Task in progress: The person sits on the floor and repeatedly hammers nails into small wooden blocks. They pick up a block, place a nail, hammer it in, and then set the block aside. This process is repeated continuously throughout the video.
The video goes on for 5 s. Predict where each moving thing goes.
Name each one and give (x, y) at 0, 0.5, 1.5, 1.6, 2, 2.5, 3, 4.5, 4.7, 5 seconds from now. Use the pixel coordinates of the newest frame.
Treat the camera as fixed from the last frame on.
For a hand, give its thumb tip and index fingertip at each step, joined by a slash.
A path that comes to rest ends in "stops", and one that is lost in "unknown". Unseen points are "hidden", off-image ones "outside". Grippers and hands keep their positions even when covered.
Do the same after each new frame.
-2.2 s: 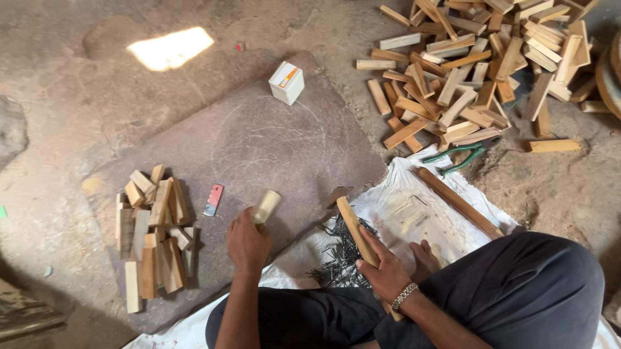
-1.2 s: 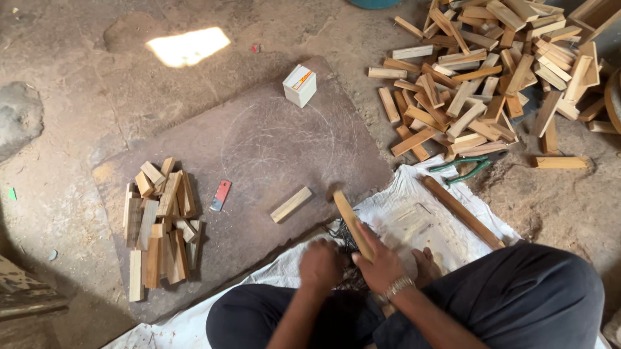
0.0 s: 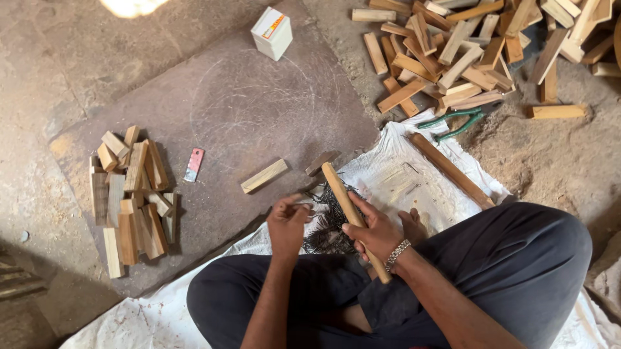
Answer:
wooden-handled hammer: (350, 213) (349, 215) (347, 211) (344, 204) (345, 202) (336, 198) (324, 186) (338, 198) (345, 205) (351, 203)
pale cream wooden block: (264, 175) (266, 173) (262, 178) (259, 176) (261, 176) (264, 176) (265, 176) (266, 151) (351, 83) (457, 62)
left hand: (306, 206)/(305, 198) (276, 166)/(275, 163) (282, 166)/(278, 160) (282, 163)/(280, 156) (285, 164)/(284, 155) (288, 165)/(267, 147) (290, 167)/(267, 148) (273, 154)/(265, 152) (349, 110)/(338, 91) (292, 167)/(286, 153)
right hand: (344, 229)/(350, 194) (340, 231)/(347, 196) (343, 233)/(348, 199) (341, 229)/(346, 196) (343, 225)/(350, 194) (339, 223)/(338, 186) (328, 209)/(322, 174) (329, 212)/(337, 181) (335, 215)/(344, 186) (343, 212)/(348, 184)

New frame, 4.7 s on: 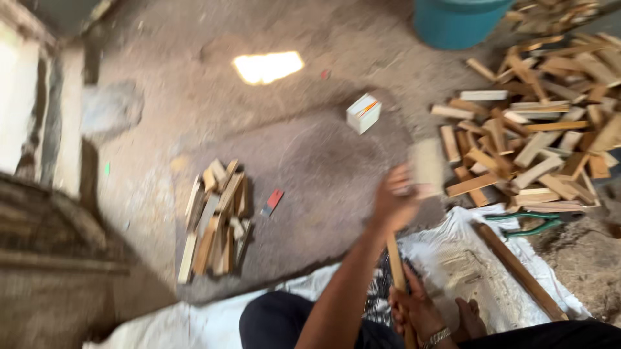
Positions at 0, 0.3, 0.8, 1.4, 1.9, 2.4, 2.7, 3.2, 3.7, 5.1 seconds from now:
wooden-handled hammer: (399, 279) (405, 280) (401, 261) (402, 272) (397, 260) (399, 259) (399, 260) (401, 262) (394, 283) (394, 283)
pale cream wooden block: (427, 168) (541, 171) stops
orange-brown wooden block: (204, 251) (204, 251) (207, 244) (278, 210) (327, 223) (323, 225) stops
left hand: (423, 191)/(414, 173) (358, 229)/(355, 215) (212, 256)/(200, 254) (280, 224)/(293, 220) (327, 230)/(321, 214) (392, 277)/(385, 274) (394, 282)/(387, 276) (379, 283)/(378, 275) (345, 241)/(344, 238) (340, 223)/(338, 215)
right hand: (388, 287)/(401, 261) (396, 286)/(405, 259) (389, 277)/(399, 248) (392, 281)/(401, 255) (382, 275)/(392, 242) (380, 270)/(398, 234) (381, 271)/(398, 236) (388, 278)/(400, 242) (384, 298)/(395, 259) (385, 300)/(395, 261)

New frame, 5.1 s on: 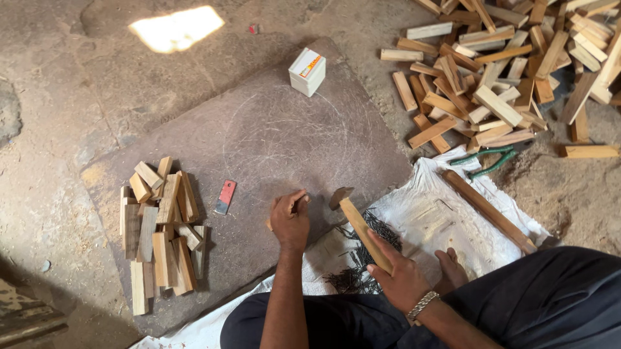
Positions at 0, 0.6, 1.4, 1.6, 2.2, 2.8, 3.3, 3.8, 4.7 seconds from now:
wooden-handled hammer: (374, 248) (348, 221) (346, 231) (361, 235) (370, 233) (378, 250) (371, 234) stops
orange-brown wooden block: (286, 212) (285, 212) (286, 212) (288, 212) (293, 204) (303, 197) (294, 206) stops
left hand: (305, 197)/(302, 190) (309, 198)/(291, 182) (301, 206)/(283, 178) (299, 205)/(285, 178) (302, 212)/(290, 204) (304, 204)/(301, 187) (334, 241)/(329, 233) (366, 254)/(362, 250) (366, 255)/(357, 253)
right hand: (368, 267)/(370, 226) (350, 243)/(348, 205) (347, 246)/(344, 212) (361, 258)/(362, 223) (358, 253)/(367, 214) (368, 265)/(377, 227) (366, 256)/(370, 216) (363, 250)/(367, 211) (366, 256)/(370, 220)

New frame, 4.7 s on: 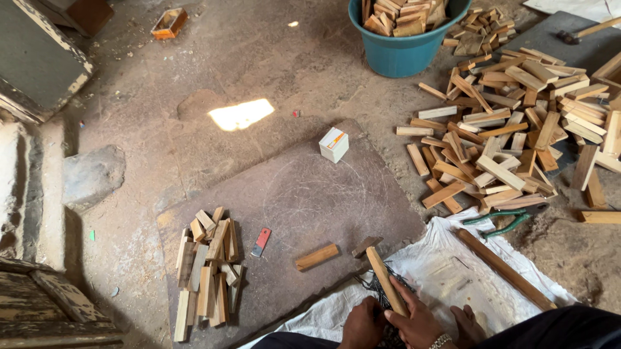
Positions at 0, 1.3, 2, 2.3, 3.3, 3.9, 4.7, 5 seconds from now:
wooden-handled hammer: (390, 291) (395, 312) (398, 309) (385, 287) (381, 281) (386, 292) (393, 298) (396, 301)
orange-brown wooden block: (317, 257) (317, 262) (318, 263) (319, 263) (320, 262) (317, 256) (483, 162) (483, 162)
left hand: (387, 313)/(379, 311) (330, 253)/(330, 250) (336, 255)/(335, 249) (338, 256)/(328, 240) (332, 259)/(313, 232) (331, 251)/(319, 229) (371, 244)/(364, 227) (221, 288)/(203, 292)
right hand: (386, 313)/(392, 277) (387, 328)/(394, 287) (390, 323)/(394, 280) (383, 313)/(384, 274) (374, 300)/(377, 272) (372, 301)/(381, 265) (382, 310)/(389, 279) (387, 310)/(393, 279)

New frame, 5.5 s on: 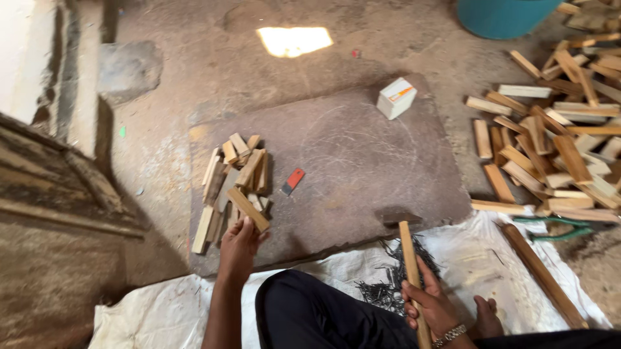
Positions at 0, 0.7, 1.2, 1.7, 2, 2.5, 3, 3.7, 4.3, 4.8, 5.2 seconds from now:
wooden-handled hammer: (412, 277) (413, 285) (412, 268) (415, 260) (415, 256) (415, 254) (415, 252) (412, 267) (413, 278) stops
golden tan wooden block: (248, 209) (354, 207) (356, 214) (354, 211) (352, 212) (352, 212) (352, 212) (352, 212) (345, 216) stops
left hand: (249, 215)/(257, 214) (347, 217)/(340, 205) (349, 218)/(346, 208) (349, 218)/(349, 211) (374, 254)/(373, 241) (407, 277)/(401, 272) (402, 280)/(395, 275) (365, 236)/(366, 233) (359, 211)/(363, 205) stops
right hand: (403, 282)/(414, 256) (401, 290)/(417, 262) (398, 281)/(415, 255) (397, 274)/(417, 249) (396, 270)/(416, 241) (397, 267)/(415, 236) (396, 264)/(417, 233) (400, 282)/(417, 248) (399, 289)/(417, 256) stops

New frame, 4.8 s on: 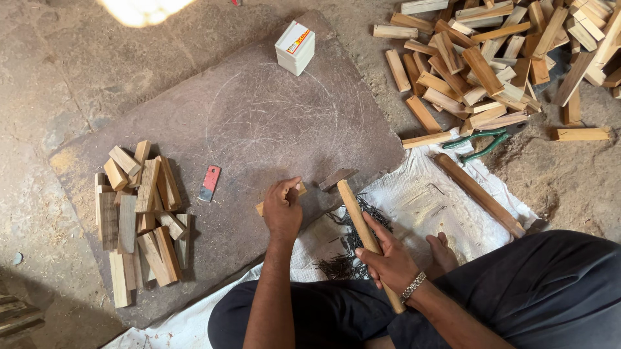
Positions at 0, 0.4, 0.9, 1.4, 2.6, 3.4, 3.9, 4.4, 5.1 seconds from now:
wooden-handled hammer: (366, 238) (366, 237) (365, 236) (353, 218) (343, 222) (358, 214) (361, 216) (351, 216) (369, 216)
golden tan wooden block: (280, 199) (281, 199) (281, 199) (281, 198) (281, 197) (292, 190) (288, 183) (283, 191) (283, 191)
left hand: (295, 186)/(299, 181) (296, 186)/(299, 181) (298, 186)/(301, 180) (301, 188)/(282, 165) (294, 192)/(271, 165) (288, 204)/(282, 186) (294, 192)/(284, 176) (353, 250)/(349, 239) (348, 237)/(346, 224)
right hand: (355, 253)/(365, 214) (356, 253)/(364, 214) (355, 254)/(364, 214) (353, 244)/(353, 205) (346, 240)/(343, 206) (347, 232)/(357, 195) (348, 233)/(358, 193) (343, 234)/(347, 192) (363, 239)/(372, 202)

